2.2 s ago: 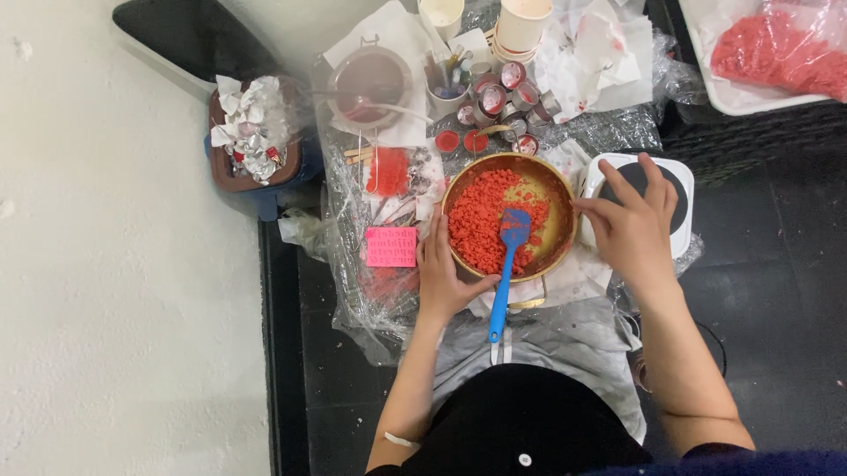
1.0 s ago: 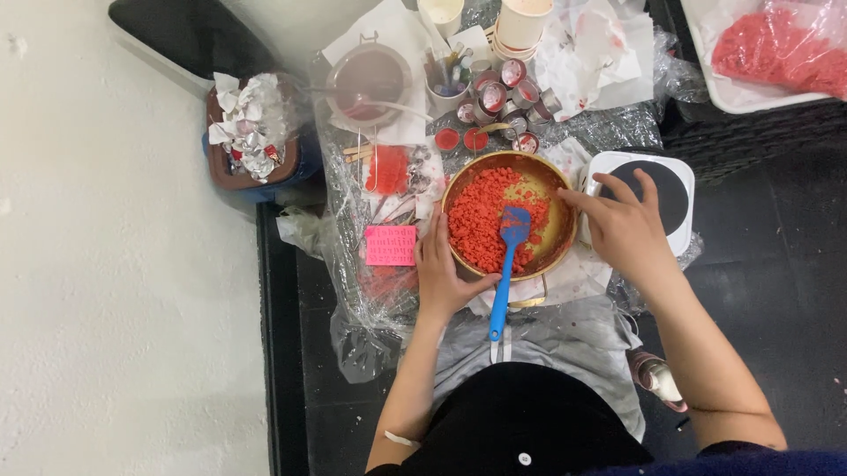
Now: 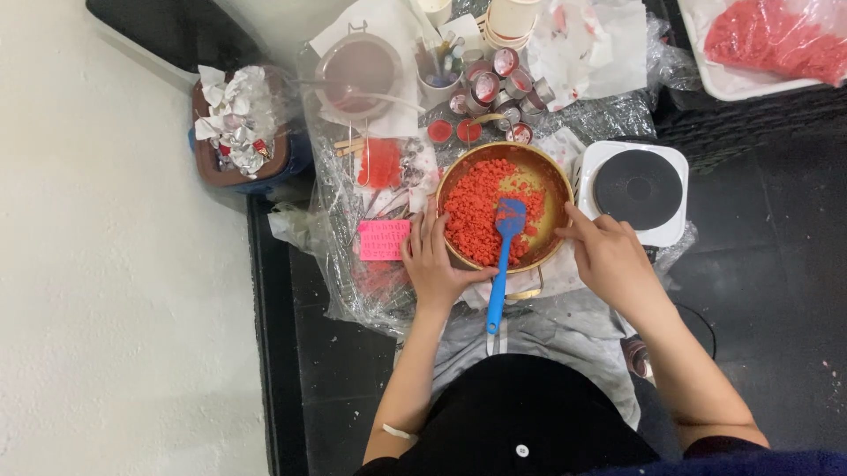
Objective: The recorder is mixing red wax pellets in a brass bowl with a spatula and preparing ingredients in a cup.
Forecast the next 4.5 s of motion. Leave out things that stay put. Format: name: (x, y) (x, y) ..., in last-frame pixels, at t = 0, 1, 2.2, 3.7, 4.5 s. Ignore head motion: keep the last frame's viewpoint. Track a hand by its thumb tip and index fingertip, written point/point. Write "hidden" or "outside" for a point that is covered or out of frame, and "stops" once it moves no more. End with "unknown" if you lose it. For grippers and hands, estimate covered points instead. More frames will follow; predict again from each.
blue silicone spatula: (503, 260) (503, 260) (503, 260) (521, 144) (495, 160)
left hand: (500, 270)/(443, 218) (499, 270)/(444, 219) (499, 271)/(443, 219) (470, 253)/(430, 209) (474, 256)/(416, 213)
right hand: (574, 241)/(568, 204) (564, 252)/(554, 223) (530, 246)/(517, 233) (515, 136)/(516, 132) (494, 159)/(494, 151)

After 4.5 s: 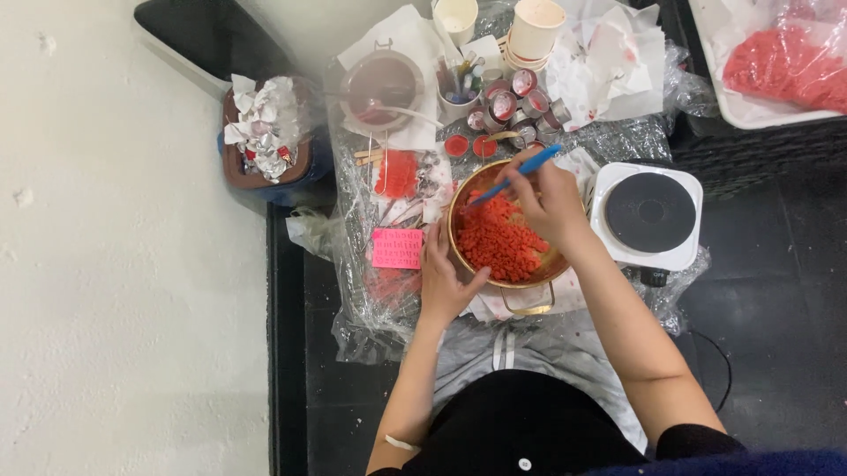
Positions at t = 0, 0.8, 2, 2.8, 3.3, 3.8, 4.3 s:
blue silicone spatula: (513, 176) (514, 208) (569, 222) (553, 245) (577, 241) (610, 249) (528, 239)
left hand: (488, 268)/(433, 223) (501, 283)/(441, 222) (504, 290)/(449, 223) stops
right hand: (512, 174)/(513, 167) (510, 212)/(505, 207) (571, 202)/(563, 202) (556, 228)/(552, 224) (573, 223)/(564, 211) (614, 217)/(599, 208) (531, 228)/(521, 216)

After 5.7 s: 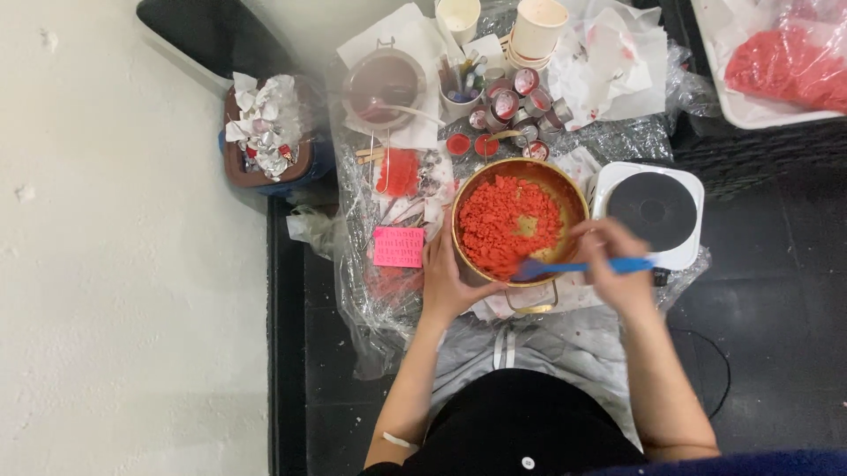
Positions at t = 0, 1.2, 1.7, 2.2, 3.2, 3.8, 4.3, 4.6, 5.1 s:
brass bowl of red wax pellets: (520, 222) (520, 224) (519, 223) (520, 223) (488, 223) (490, 222) (493, 224) (479, 236) (471, 242)
blue silicone spatula: (582, 267) (605, 224) (568, 221) (577, 246) (574, 211) (511, 227) (526, 232) (557, 244) (551, 282)
left hand: (508, 288)/(447, 213) (508, 288)/(444, 215) (508, 291)/(445, 215) (482, 279)/(444, 232) (412, 248)/(399, 213) (412, 244)/(407, 211) (414, 237)/(409, 221) (400, 247)/(388, 230) (393, 255)/(379, 245)
right hand: (583, 237)/(576, 231) (611, 197)/(594, 199) (566, 216)/(563, 208) (582, 243)/(584, 237) (578, 189)/(580, 179) (500, 240)/(496, 221) (541, 233)/(534, 221) (565, 236)/(552, 230) (565, 269)/(546, 268)

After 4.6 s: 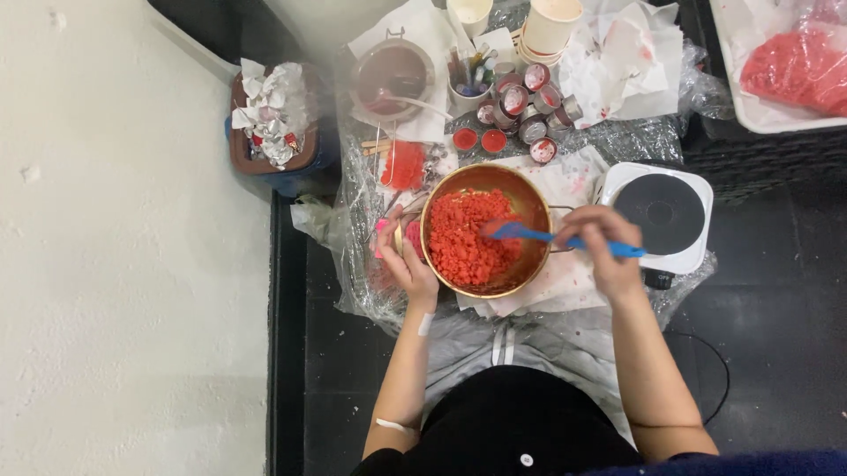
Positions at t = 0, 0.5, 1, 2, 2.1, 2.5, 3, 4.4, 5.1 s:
blue silicone spatula: (565, 241) (557, 280) (544, 266) (551, 284) (528, 280) (547, 265) (553, 249) (572, 276) (562, 230)
left hand: (405, 239)/(394, 221) (398, 247)/(384, 236) (397, 253)/(378, 227) (404, 255)/(394, 231) (405, 256)/(397, 230) (404, 260)/(393, 237) (407, 260)/(395, 236) stops
right hand: (573, 233)/(560, 227) (572, 266)/(552, 265) (552, 266)/(538, 259) (576, 260)/(553, 263) (544, 277)/(529, 274) (569, 252)/(553, 248) (569, 238)/(552, 242) (580, 255)/(558, 259) (568, 220)/(564, 217)

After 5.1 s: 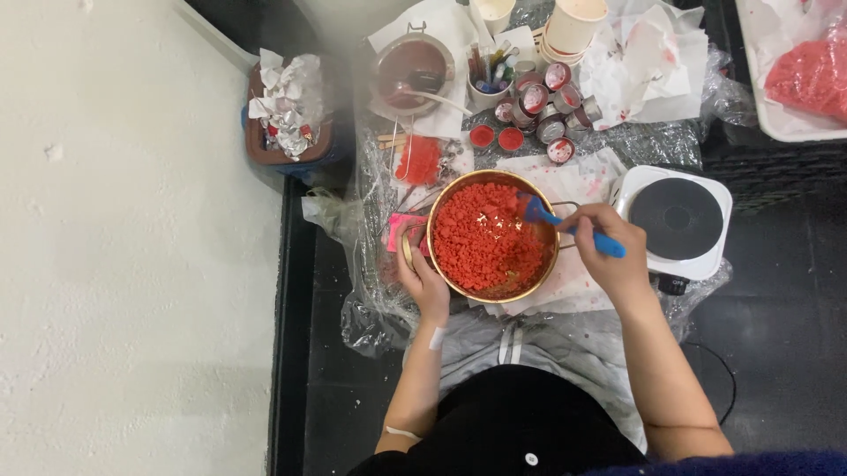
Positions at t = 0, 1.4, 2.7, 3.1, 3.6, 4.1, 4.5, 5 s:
blue silicone spatula: (573, 227) (554, 183) (531, 273) (561, 239) (545, 257) (602, 254) (593, 233) (535, 244)
right hand: (579, 217)/(575, 214) (554, 183)/(554, 175) (527, 257)/(520, 248) (558, 228)/(558, 217) (546, 249)/(540, 236) (597, 233)/(590, 231) (592, 210)/(590, 206) (534, 229)/(531, 224)

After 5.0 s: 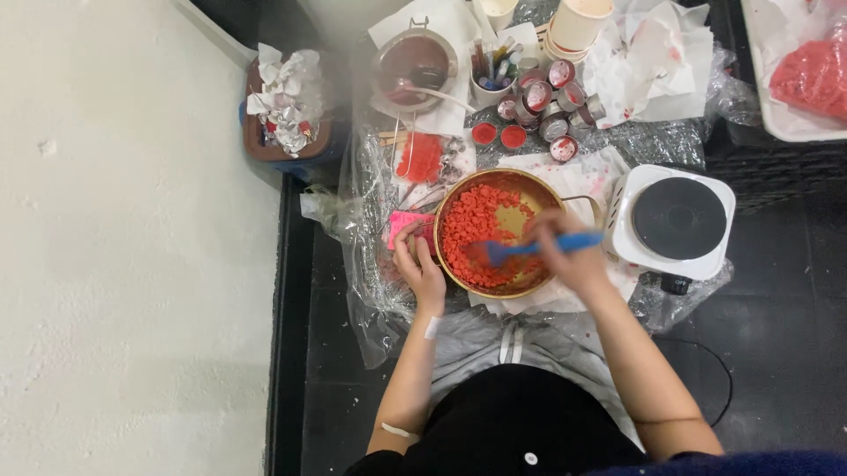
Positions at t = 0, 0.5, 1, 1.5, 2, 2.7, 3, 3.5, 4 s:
blue silicone spatula: (540, 246) (527, 224) (560, 216) (557, 236) (550, 273) (570, 260) (547, 260) (548, 276) (566, 273)
left hand: (421, 238)/(417, 225) (423, 240)/(418, 226) (422, 240)/(418, 226) (423, 238)/(420, 225) (429, 222)/(428, 212) stops
right hand: (539, 231)/(536, 226) (527, 205)/(522, 198) (554, 196)/(549, 191) (564, 216)/(558, 209) (539, 271)/(542, 251) (574, 248)/(572, 236) (541, 257)/(539, 241) (542, 266)/(532, 251) (562, 257)/(549, 245)

